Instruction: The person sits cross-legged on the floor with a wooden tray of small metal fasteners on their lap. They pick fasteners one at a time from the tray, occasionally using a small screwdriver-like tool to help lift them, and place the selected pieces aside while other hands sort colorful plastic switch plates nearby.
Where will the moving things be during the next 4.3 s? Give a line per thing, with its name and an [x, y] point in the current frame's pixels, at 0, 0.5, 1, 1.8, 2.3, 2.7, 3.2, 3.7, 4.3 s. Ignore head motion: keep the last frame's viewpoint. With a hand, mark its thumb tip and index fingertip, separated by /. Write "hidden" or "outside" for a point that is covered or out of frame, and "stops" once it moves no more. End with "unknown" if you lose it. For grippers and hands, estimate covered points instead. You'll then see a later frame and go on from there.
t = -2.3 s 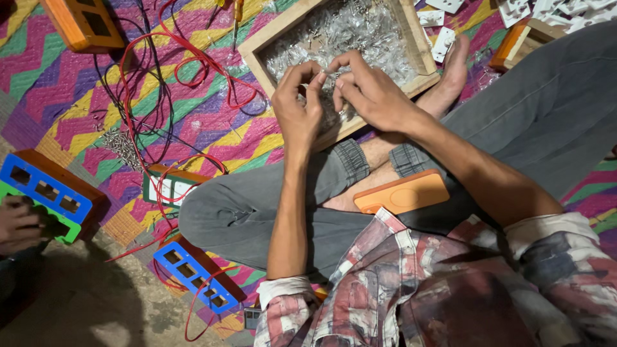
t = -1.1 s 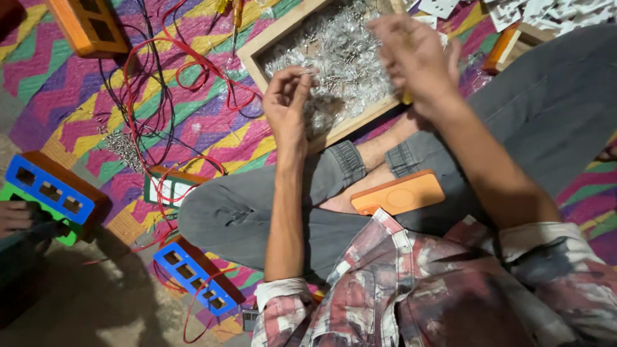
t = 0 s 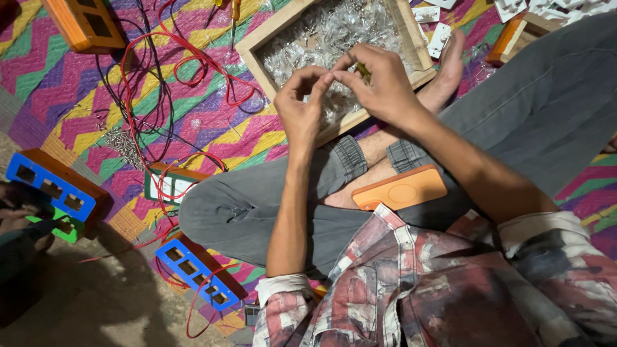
small yellow screwdriver: [362, 69] hidden hidden [364, 70] [381, 54] [428, 72] [403, 59] [356, 75] [348, 89]
small clear screw packet: [331, 73] [278, 78] [317, 68] [329, 78] [280, 76] hidden hidden hidden hidden
left hand: [327, 77]/[324, 74] [281, 74]/[279, 70] [309, 69]/[310, 60] [322, 78]/[323, 76] [284, 71]/[284, 71] [224, 75]/[209, 75] [311, 86]/[307, 73] [298, 89]/[295, 87] [332, 101]/[327, 98]
right hand: [338, 73]/[342, 68] [341, 105]/[329, 107] outside [333, 75]/[333, 67] [355, 48]/[355, 49] [430, 25]/[420, 29] [395, 67]/[399, 58] [354, 84]/[359, 76] [346, 108]/[343, 90]

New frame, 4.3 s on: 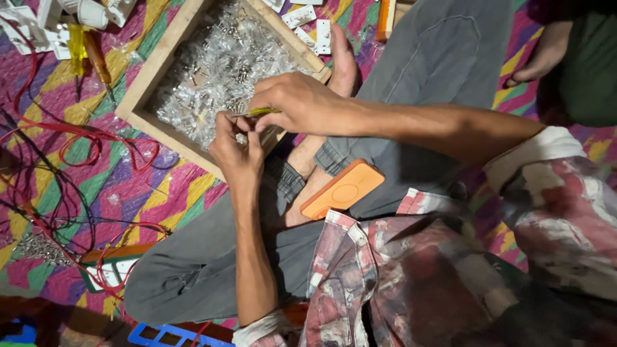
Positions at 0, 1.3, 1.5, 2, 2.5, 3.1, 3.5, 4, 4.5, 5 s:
small yellow screwdriver: [256, 112] [258, 102] [256, 104] [255, 103] [266, 78] [280, 46] [270, 88] [267, 84] [315, 6] [349, 19]
small clear screw packet: [234, 118] [240, 100] [237, 99] [237, 101] [237, 106] [222, 103] [248, 109] [260, 120] [251, 109] [241, 105]
left hand: [250, 126]/[241, 125] [235, 102]/[233, 103] [233, 103]/[229, 103] [235, 106]/[230, 104] [231, 118]/[223, 107] [222, 108]/[224, 104] [251, 111]/[255, 110] [258, 117]/[264, 121] [247, 110]/[250, 107] [239, 111]/[238, 102]
right hand: [262, 131]/[253, 115] [264, 102]/[249, 89] [262, 107]/[241, 90] [263, 105]/[246, 96] [260, 106]/[245, 98] [264, 56]/[260, 52] [254, 113]/[254, 99] [263, 61]/[267, 52] [289, 13]/outside outside

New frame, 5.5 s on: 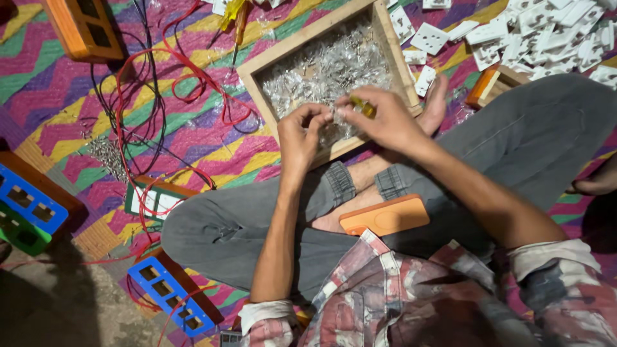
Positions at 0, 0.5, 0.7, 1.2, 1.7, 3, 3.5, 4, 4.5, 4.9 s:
small yellow screwdriver: [362, 105] [359, 106] [361, 105] [440, 8] outside [379, 97] [368, 107] [372, 100] [343, 112] [344, 110]
small clear screw packet: hidden hidden hidden hidden hidden [329, 105] [342, 117] [341, 109] [328, 101] [330, 105]
left hand: [324, 114]/[327, 112] [328, 117]/[327, 116] [330, 119]/[330, 117] [257, 101]/[252, 105] [264, 91]/[243, 85] [323, 107]/[313, 107] [337, 111]/[338, 111] [337, 110]/[337, 105] [319, 104]/[318, 100] [321, 110]/[323, 100]
right hand: [343, 113]/[342, 106] [340, 115]/[338, 113] [343, 109]/[345, 110] [404, 10]/[411, 2] outside [358, 111]/[360, 89] [349, 121]/[350, 112] [350, 108]/[349, 108] [349, 113]/[341, 91] [350, 117]/[342, 102]

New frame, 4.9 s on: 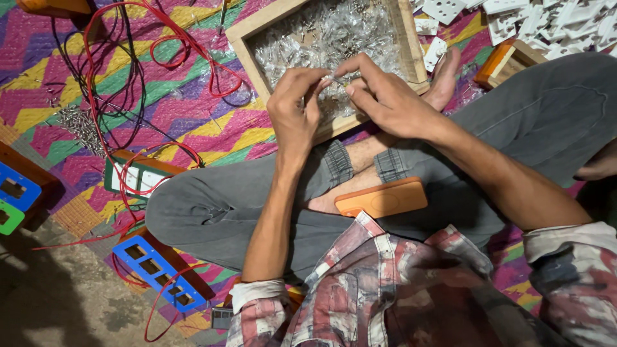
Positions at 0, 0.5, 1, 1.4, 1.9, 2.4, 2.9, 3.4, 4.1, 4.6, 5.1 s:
small yellow screwdriver: [344, 84] [338, 82] [349, 78] [358, 75] [370, 70] [358, 72] [367, 68] [364, 68] [361, 74] [365, 89] [358, 97]
small clear screw packet: [330, 78] [327, 80] [332, 96] [314, 68] [336, 76] [329, 79] [332, 74] [329, 85] [328, 88] [329, 93] [322, 97]
left hand: [320, 83]/[322, 71] [313, 98]/[318, 74] [320, 95]/[324, 90] [311, 73]/[314, 70] [333, 84]/[330, 73] [324, 80]/[324, 78] [328, 82]/[327, 77] [323, 81]/[322, 78] [322, 81]/[322, 80] [321, 80]/[322, 81] [319, 82]/[313, 79]
right hand: [351, 92]/[343, 75] [344, 88]/[341, 85] [419, 20]/[420, 26] [403, 30]/[394, 30] [343, 79]/[346, 68] [337, 80]/[337, 80] [339, 79]/[339, 72] [338, 79]/[340, 79] [333, 86]/[340, 86] [346, 90]/[343, 93] [330, 99]/[334, 98]

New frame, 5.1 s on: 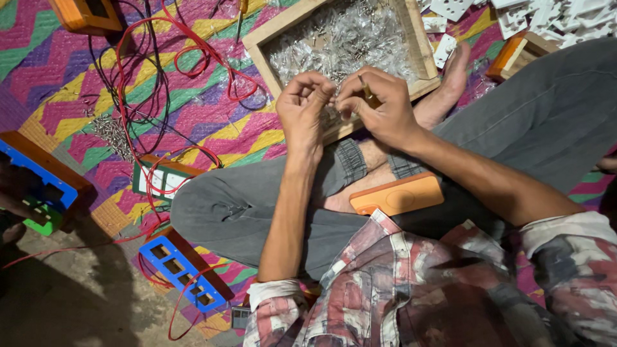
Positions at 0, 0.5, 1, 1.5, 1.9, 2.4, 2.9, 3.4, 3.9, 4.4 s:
small yellow screwdriver: [369, 95] [376, 85] [392, 64] [394, 61] [378, 74] [375, 73] [386, 56] [371, 65] [372, 60] [373, 68]
small clear screw packet: [335, 97] [337, 88] [355, 68] [358, 72] [344, 81] [338, 82] [270, 69] hidden hidden hidden
small clear screw packet: hidden hidden hidden hidden hidden hidden hidden hidden [316, 67] [345, 72]
left hand: [330, 84]/[325, 81] [336, 79]/[326, 78] [352, 55]/[338, 55] [352, 74]/[346, 67] [338, 86]/[338, 80] [330, 82]/[326, 81] [272, 68]/[270, 77] [235, 86]/[216, 75] [313, 71]/[310, 67] [337, 76]/[336, 79]
right hand: [342, 98]/[346, 97] [345, 93]/[346, 84] [365, 72]/[364, 58] [367, 70]/[368, 56] [352, 83]/[349, 73] [350, 87]/[344, 72] [368, 59]/[359, 54] [365, 72]/[366, 60] [366, 69]/[375, 65] [354, 70]/[361, 82]

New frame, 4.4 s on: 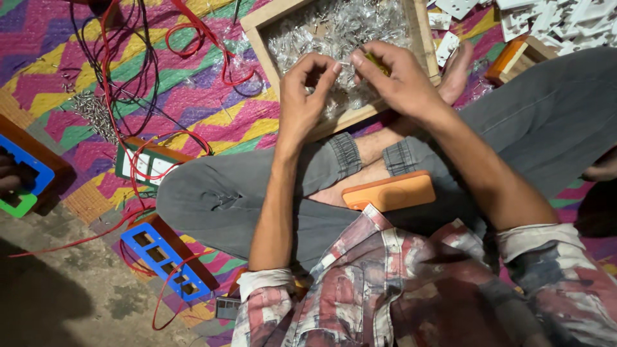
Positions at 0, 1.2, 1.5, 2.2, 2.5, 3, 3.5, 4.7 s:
small yellow screwdriver: [374, 61] [374, 69] [354, 63] [389, 67] [404, 69] [429, 72] [379, 62] [465, 47]
small clear screw packet: [345, 64] [345, 62] [333, 57] [336, 64] [334, 66] [317, 56] [340, 65] [335, 72]
left hand: [337, 67]/[335, 70] [340, 67]/[340, 62] [323, 60]/[325, 59] [333, 66]/[327, 60] [320, 76]/[325, 60] [313, 61]/[314, 53] [333, 70]/[333, 61] [329, 72]/[336, 69]
right hand: [355, 62]/[360, 75] [350, 68]/[356, 69] [357, 65]/[350, 52] [349, 76]/[343, 70] [341, 77]/[340, 74] outside/[442, 17] [350, 68]/[350, 61] outside

